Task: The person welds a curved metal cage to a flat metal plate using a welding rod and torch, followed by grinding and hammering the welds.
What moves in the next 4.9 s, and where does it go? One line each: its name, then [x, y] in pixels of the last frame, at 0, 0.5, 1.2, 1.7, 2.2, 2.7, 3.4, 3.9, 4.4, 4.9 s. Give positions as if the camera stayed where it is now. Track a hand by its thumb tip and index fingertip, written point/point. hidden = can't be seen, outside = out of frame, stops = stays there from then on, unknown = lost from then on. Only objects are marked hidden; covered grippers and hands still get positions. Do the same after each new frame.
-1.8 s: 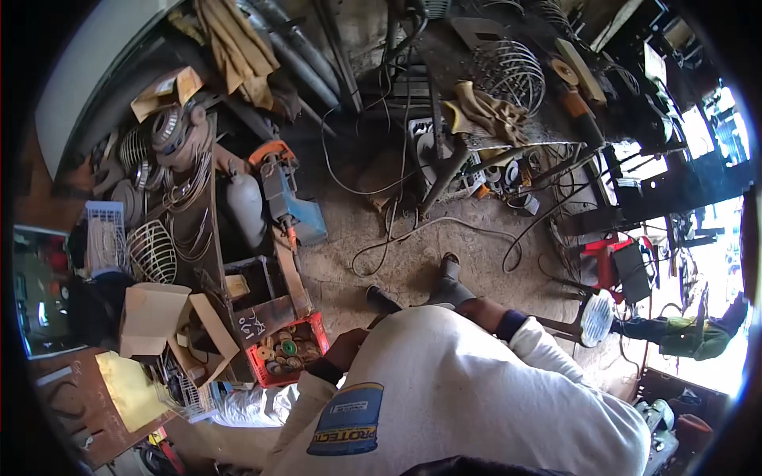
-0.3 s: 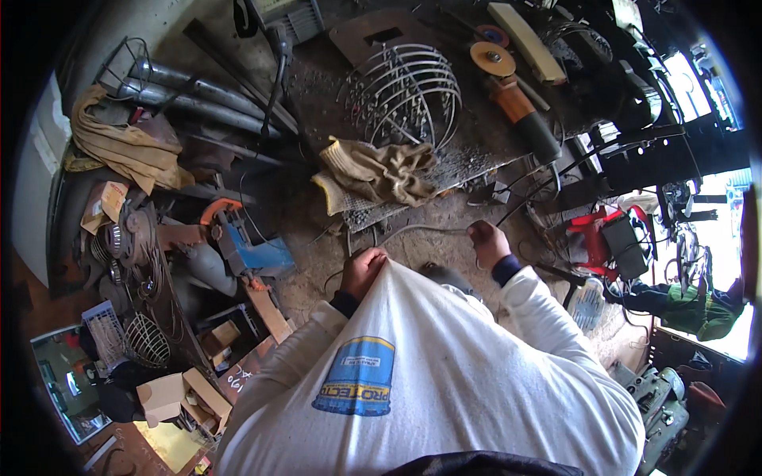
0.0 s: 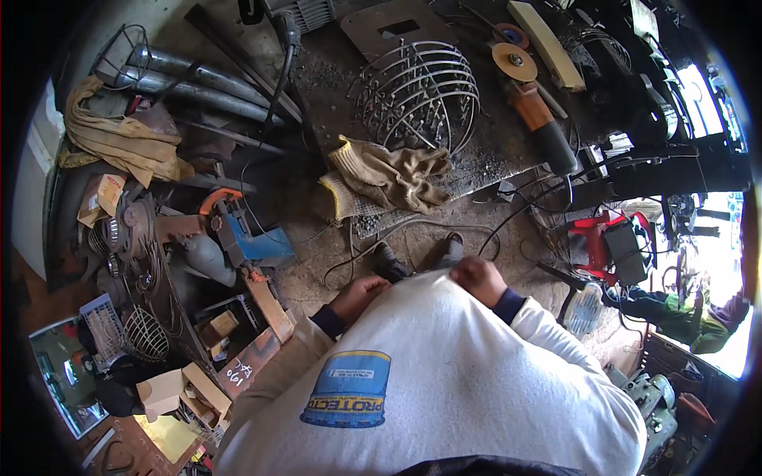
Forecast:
knit work glove with yellow cuff: [391, 168] [391, 168] [444, 194] [406, 322] [354, 366] [441, 318] [414, 281] [393, 303] [407, 307] [393, 285]
knit work glove with yellow cuff: [371, 194] [371, 194] [437, 253] [496, 221] [453, 303] [439, 282] [424, 261] [441, 263] [431, 309] [442, 322]
left hand: [389, 288]/[392, 291] [314, 173]/[296, 171] [436, 223]/[417, 196] [360, 336]/[336, 308] [325, 350]/[321, 330] [442, 321]/[432, 289] [424, 289]/[407, 278] [385, 300]/[382, 289] [404, 300]/[397, 289] [392, 295]/[387, 282]
right hand: [452, 277]/[451, 273] [486, 220]/[480, 218] [508, 182]/[458, 185] [516, 156]/[474, 173] [471, 306]/[418, 279] [450, 289]/[432, 252] [431, 272]/[421, 271] [449, 250]/[437, 254] [417, 312]/[417, 299] [410, 322]/[407, 320]

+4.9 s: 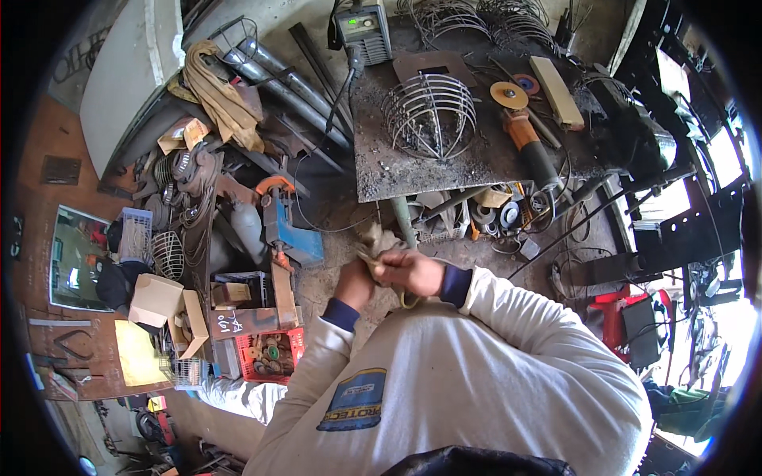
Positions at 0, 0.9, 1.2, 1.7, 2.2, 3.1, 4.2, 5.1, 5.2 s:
knit work glove with yellow cuff: [375, 248] [352, 239] [324, 221] hidden hidden hidden hidden hidden hidden
knit work glove with yellow cuff: [408, 295] [399, 221] hidden hidden hidden hidden [409, 261] [393, 252] [391, 251]
left hand: [375, 263]/[375, 255] [350, 215]/[388, 194] [294, 198]/[333, 165] [353, 238]/[356, 229] [366, 254]/[369, 248] [376, 253]/[377, 251] [377, 246]/[374, 247] [381, 258]/[387, 262] [374, 256]/[380, 259]
right hand: [376, 275]/[376, 279] [374, 270]/[377, 253] [364, 292]/[372, 286] [349, 271]/[351, 267] [361, 284]/[355, 273] [366, 283]/[369, 281] [397, 225]/[404, 223] [389, 252]/[384, 246] [391, 260]/[387, 257]

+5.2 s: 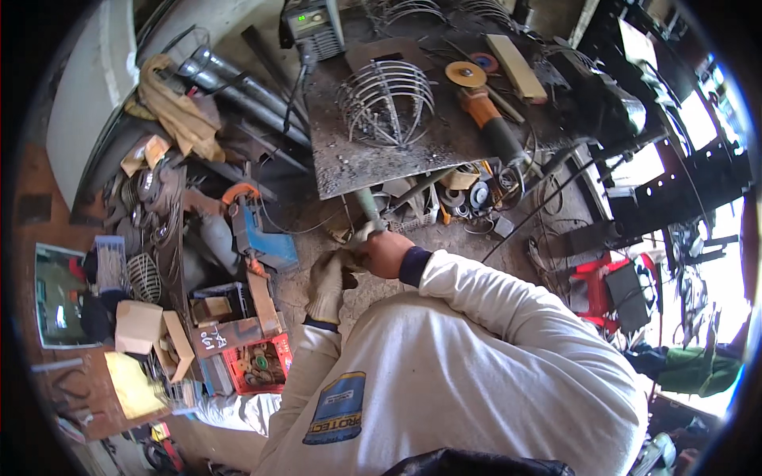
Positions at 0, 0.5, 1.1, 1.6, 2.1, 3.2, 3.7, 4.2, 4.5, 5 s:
knit work glove with yellow cuff: [361, 244] [364, 211] [379, 204] [379, 194] [382, 196] hidden hidden hidden hidden hidden
left hand: [344, 251]/[350, 254] [376, 260]/[364, 262] [405, 265]/[401, 251] [388, 266]/[390, 253] [397, 266]/[394, 248] [392, 226]/[390, 224] [389, 252]/[377, 251] [405, 230]/[404, 230] [402, 253]/[402, 243] [365, 231]/[360, 221]
right hand: [361, 254]/[357, 251] [358, 188]/[341, 205] [361, 204]/[356, 184] [375, 164]/[348, 156] [382, 153]/[343, 150] [340, 263]/[332, 250] [349, 233]/[347, 223] [339, 261]/[340, 254] [341, 250]/[348, 249] [352, 148]/[344, 156]

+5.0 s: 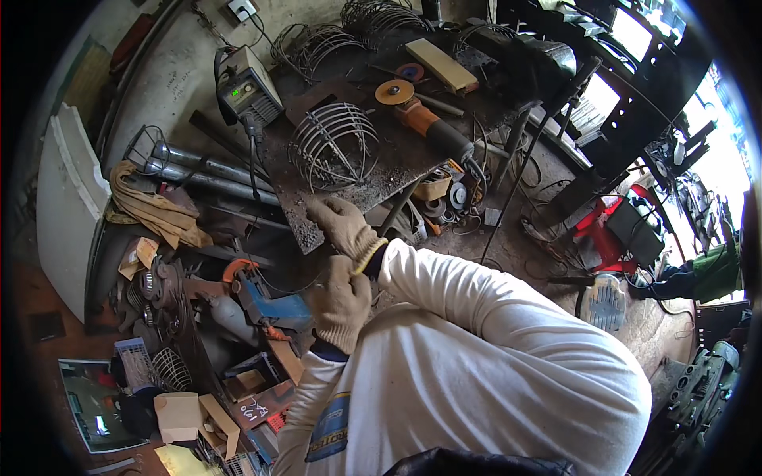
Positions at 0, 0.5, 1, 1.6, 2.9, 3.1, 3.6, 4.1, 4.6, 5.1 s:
left hand: [349, 271]/[341, 263] [354, 283]/[339, 268] [342, 268]/[337, 236] [335, 196]/[327, 182] [327, 242]/[322, 253] [330, 253]/[325, 263] [334, 248]/[328, 253] [341, 282]/[339, 294] [344, 282]/[341, 291] [308, 200]/[294, 188]
right hand: [312, 201]/[310, 209] [318, 192]/[305, 186] [284, 257]/[281, 241] [307, 190]/[291, 178] [435, 91]/[430, 90] [440, 86]/[433, 84] [380, 85]/[383, 84] [369, 102]/[370, 95] [348, 44]/[341, 40] [284, 21]/[280, 23]

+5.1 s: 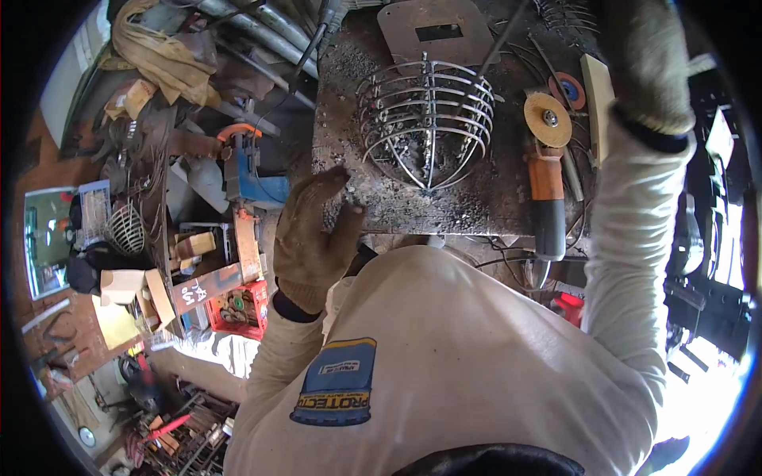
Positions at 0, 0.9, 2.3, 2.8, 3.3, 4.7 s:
thin metal rod: [500, 43] [440, 185] [419, 170] [419, 172] [414, 170] [532, 370]
left hand: [356, 201]/[346, 175] [374, 166]/[369, 137] [395, 158]/[384, 132] [394, 160]/[386, 135] [389, 165]/[382, 137] [638, 269]/[636, 232]
right hand: outside [444, 262]/[455, 240] [425, 261]/[436, 217] [412, 256]/[426, 214] [411, 250]/[422, 212] [505, 382]/[505, 376]

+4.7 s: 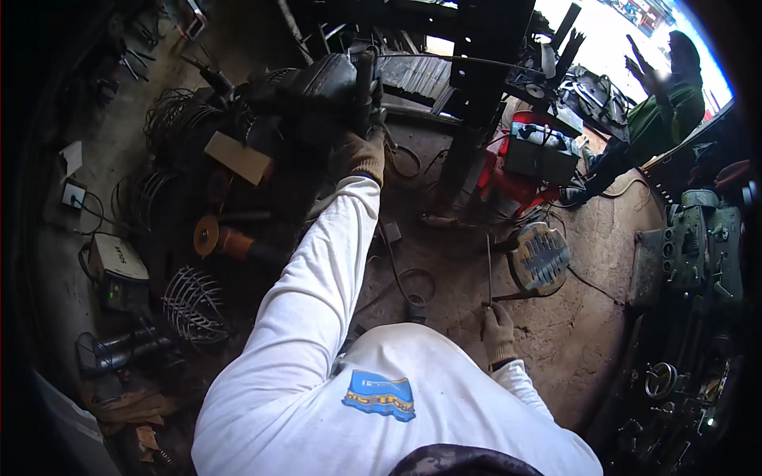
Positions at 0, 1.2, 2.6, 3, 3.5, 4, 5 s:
thin metal rod: [489, 269] [472, 185] [239, 319] [208, 333] [208, 337] [213, 333] [211, 343]
welding electrode holder with rod: [363, 93] [387, 85] [178, 391] [188, 378] [193, 381] [192, 374] [187, 390]
left hand: [380, 132]/[343, 133] [400, 149]/[386, 137] [214, 400]/[206, 393] [221, 395]/[214, 382] [221, 398]/[214, 386] [218, 390]/[214, 377] [217, 401]/[210, 386]
right hand: [487, 307]/[484, 302] [481, 233]/[473, 226] [269, 347]/[264, 330] [235, 357]/[221, 341] [232, 362]/[217, 346] [242, 359]/[223, 343] [247, 370]/[225, 345]

